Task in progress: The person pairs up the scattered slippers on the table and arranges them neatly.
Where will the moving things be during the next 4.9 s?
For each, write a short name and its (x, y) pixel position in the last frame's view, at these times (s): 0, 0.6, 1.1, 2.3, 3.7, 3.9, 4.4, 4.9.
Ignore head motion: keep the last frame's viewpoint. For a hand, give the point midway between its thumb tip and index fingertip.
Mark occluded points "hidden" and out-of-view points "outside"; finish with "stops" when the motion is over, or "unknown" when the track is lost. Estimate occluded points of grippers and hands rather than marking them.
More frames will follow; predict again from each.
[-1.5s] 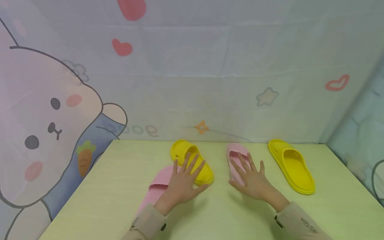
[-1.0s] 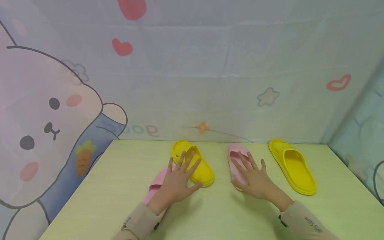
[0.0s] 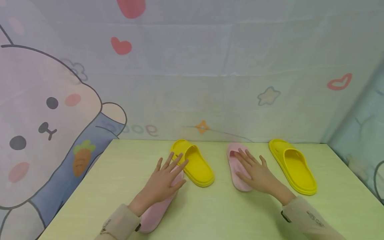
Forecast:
pink slipper: (158, 199) (158, 199) (158, 199) (158, 199) (159, 198) (159, 198) (156, 196) (152, 193)
pink slipper: (241, 166) (241, 166) (241, 166) (241, 167) (242, 178) (242, 179) (243, 184) (244, 188)
left hand: (186, 167) (177, 170) (176, 174) (174, 182) (173, 184) (173, 184) (170, 181) (165, 178)
right hand: (232, 160) (233, 154) (232, 151) (231, 151) (230, 162) (231, 163) (232, 166) (232, 169)

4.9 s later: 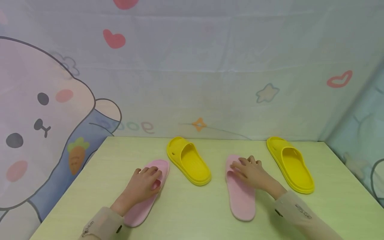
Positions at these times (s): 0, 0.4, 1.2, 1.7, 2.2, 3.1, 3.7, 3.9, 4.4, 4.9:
pink slipper: (147, 192) (144, 191) (140, 191) (139, 192) (138, 194) (137, 200) stops
pink slipper: (241, 187) (240, 190) (233, 193) (219, 191) (202, 191) (177, 197) (168, 199) stops
left hand: (161, 177) (158, 176) (154, 176) (153, 177) (153, 178) (152, 182) (151, 182) (151, 183) (149, 190) (146, 205)
right hand: (229, 167) (228, 169) (221, 170) (210, 166) (194, 167) (168, 173) (161, 175) (161, 175) (162, 177) (168, 194)

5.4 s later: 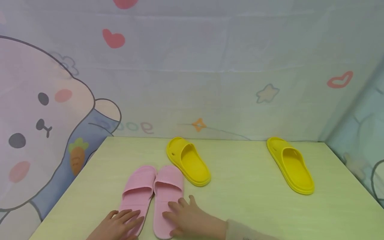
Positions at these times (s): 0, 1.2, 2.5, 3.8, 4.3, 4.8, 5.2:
pink slipper: (136, 201) (132, 191) (134, 172) stops
pink slipper: (169, 201) (162, 190) (161, 171) stops
left hand: (144, 220) (140, 209) (140, 186) (173, 171) (184, 166) (190, 162) (191, 157)
right hand: (168, 218) (160, 207) (158, 187) (201, 185) (224, 177) (237, 171) (250, 163)

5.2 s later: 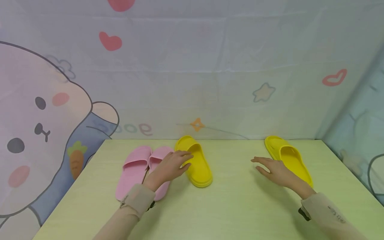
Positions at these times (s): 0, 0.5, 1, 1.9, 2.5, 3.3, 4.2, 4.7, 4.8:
yellow slipper: (194, 162) (194, 162) (194, 162) (194, 162) (195, 164) (197, 169) (199, 172) stops
yellow slipper: (290, 163) (290, 163) (290, 163) (290, 164) (289, 165) (281, 169) (271, 171) stops
left hand: (191, 158) (191, 152) (193, 148) (195, 151) (196, 153) (197, 158) (197, 153) stops
right hand: (249, 162) (262, 153) (269, 147) (274, 146) (274, 149) (268, 153) (265, 151) stops

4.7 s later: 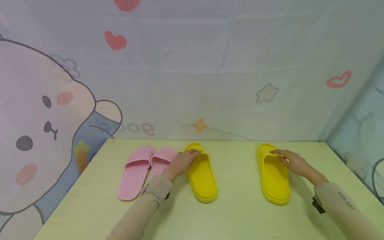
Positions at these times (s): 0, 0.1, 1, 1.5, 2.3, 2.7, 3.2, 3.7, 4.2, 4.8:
yellow slipper: (201, 172) (201, 172) (197, 178) (195, 180) (193, 181) (191, 180) (191, 177) (191, 175) stops
yellow slipper: (274, 173) (272, 173) (259, 176) (251, 178) (242, 178) (235, 179) (227, 178) (222, 176) (219, 174) (218, 174)
left hand: (197, 153) (197, 154) (195, 158) (194, 160) (192, 160) (191, 160) (192, 156) (192, 155) stops
right hand: (268, 153) (267, 153) (254, 156) (245, 158) (235, 158) (230, 158) (221, 158) (216, 156) (214, 155) (213, 154)

